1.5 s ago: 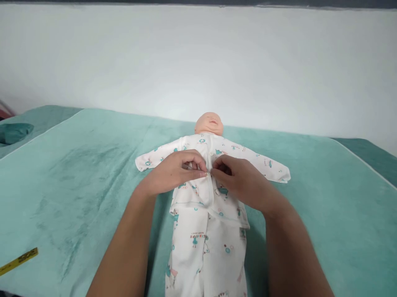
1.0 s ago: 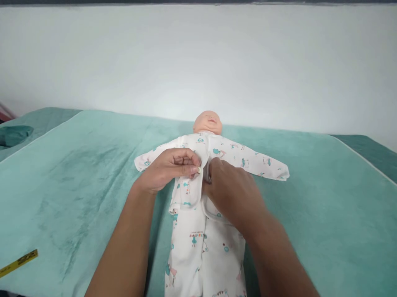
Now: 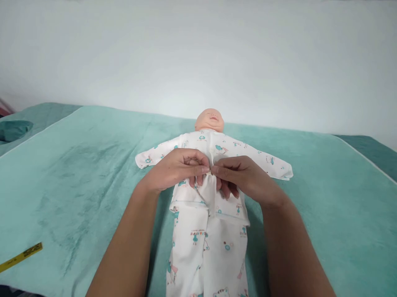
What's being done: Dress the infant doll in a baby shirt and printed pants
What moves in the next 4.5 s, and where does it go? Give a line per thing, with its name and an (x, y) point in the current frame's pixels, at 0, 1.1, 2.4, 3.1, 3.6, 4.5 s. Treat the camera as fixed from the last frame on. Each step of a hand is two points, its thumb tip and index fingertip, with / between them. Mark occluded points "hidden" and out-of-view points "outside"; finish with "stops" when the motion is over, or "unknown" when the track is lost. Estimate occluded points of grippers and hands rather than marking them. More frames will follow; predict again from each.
white printed baby shirt: hidden hidden hidden (219, 263) (213, 182) (249, 228)
left hand: (212, 169)/(209, 173) (214, 172)/(210, 168) (174, 210)/(177, 203) (165, 222)/(169, 226) (145, 163)/(142, 153) (158, 194)/(162, 185)
right hand: (211, 171)/(219, 187) (207, 179)/(214, 179) (240, 220)/(239, 214) (251, 235)/(247, 234) (277, 170)/(281, 163) (257, 194)/(256, 175)

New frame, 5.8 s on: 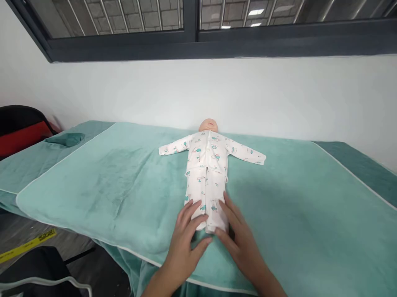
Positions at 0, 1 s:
left hand: (204, 234)/(208, 219) (189, 287)/(203, 282)
right hand: (217, 229)/(219, 203) (230, 260)/(232, 270)

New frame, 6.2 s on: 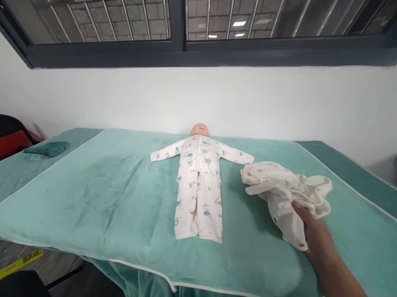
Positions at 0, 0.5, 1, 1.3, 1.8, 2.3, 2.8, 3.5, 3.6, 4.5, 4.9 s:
right hand: (292, 199)/(290, 189) (292, 200)/(299, 186) (239, 199)/(239, 179) (203, 149)/(205, 143) (198, 137)/(202, 140) (203, 137)/(202, 140) (198, 138)/(202, 140) (204, 136)/(204, 138) (204, 136)/(204, 139) (199, 149)/(203, 150) (203, 148)/(204, 150)

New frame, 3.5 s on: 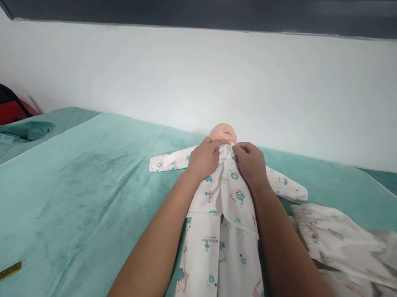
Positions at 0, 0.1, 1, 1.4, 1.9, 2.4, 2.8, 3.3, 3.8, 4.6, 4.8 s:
left hand: (217, 149)/(229, 143) (217, 149)/(230, 144) (214, 164)/(230, 162) (215, 164)/(231, 163) (215, 168)/(233, 163) (218, 171)/(232, 169) (224, 173)/(232, 162) (220, 176)/(233, 164) (224, 177)/(235, 170) (230, 184)/(227, 183) (230, 183)/(227, 183)
right hand: (234, 148)/(233, 151) (235, 148)/(233, 151) (226, 171)/(233, 174) (234, 173)/(235, 175) (235, 168)/(235, 170) (237, 167)/(237, 170) (237, 166)/(235, 167) (237, 166)/(234, 167) (241, 166)/(243, 170) (233, 186)/(234, 196) (230, 188)/(232, 195)

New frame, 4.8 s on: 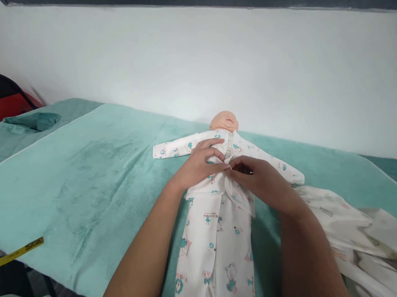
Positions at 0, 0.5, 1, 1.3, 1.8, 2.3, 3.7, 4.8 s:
right hand: (228, 170)/(231, 177) (234, 170)/(236, 173) (233, 165)/(233, 169) (233, 165)/(233, 169) (231, 166)/(232, 172) (230, 164)/(230, 168) stops

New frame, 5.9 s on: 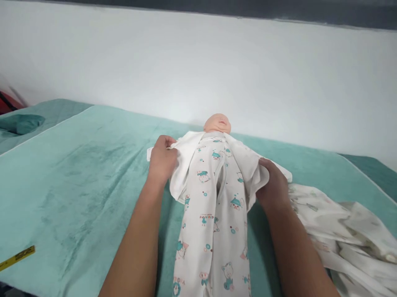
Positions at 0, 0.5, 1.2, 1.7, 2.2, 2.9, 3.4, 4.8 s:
infant doll in printed pants: (215, 198) (215, 198) (215, 198) (215, 198) (215, 189) (228, 193) (230, 192) (223, 199)
white printed baby shirt: (247, 169) (259, 181) (253, 176) (257, 182) (184, 173) (191, 171) (193, 172) (256, 183)
left hand: (174, 155)/(176, 145) (155, 158)/(161, 148) (183, 144)/(183, 138) (179, 141)/(181, 144) (178, 141)/(180, 146) (172, 141)/(175, 145) (169, 146)/(173, 144) (251, 158)/(247, 156)
right hand: (252, 165)/(250, 169) (301, 193)/(299, 196) (260, 159)/(263, 154) (253, 149)/(251, 149) (191, 144)/(187, 142) (203, 138)/(199, 137) (210, 132)/(204, 130) (258, 158)/(258, 151)

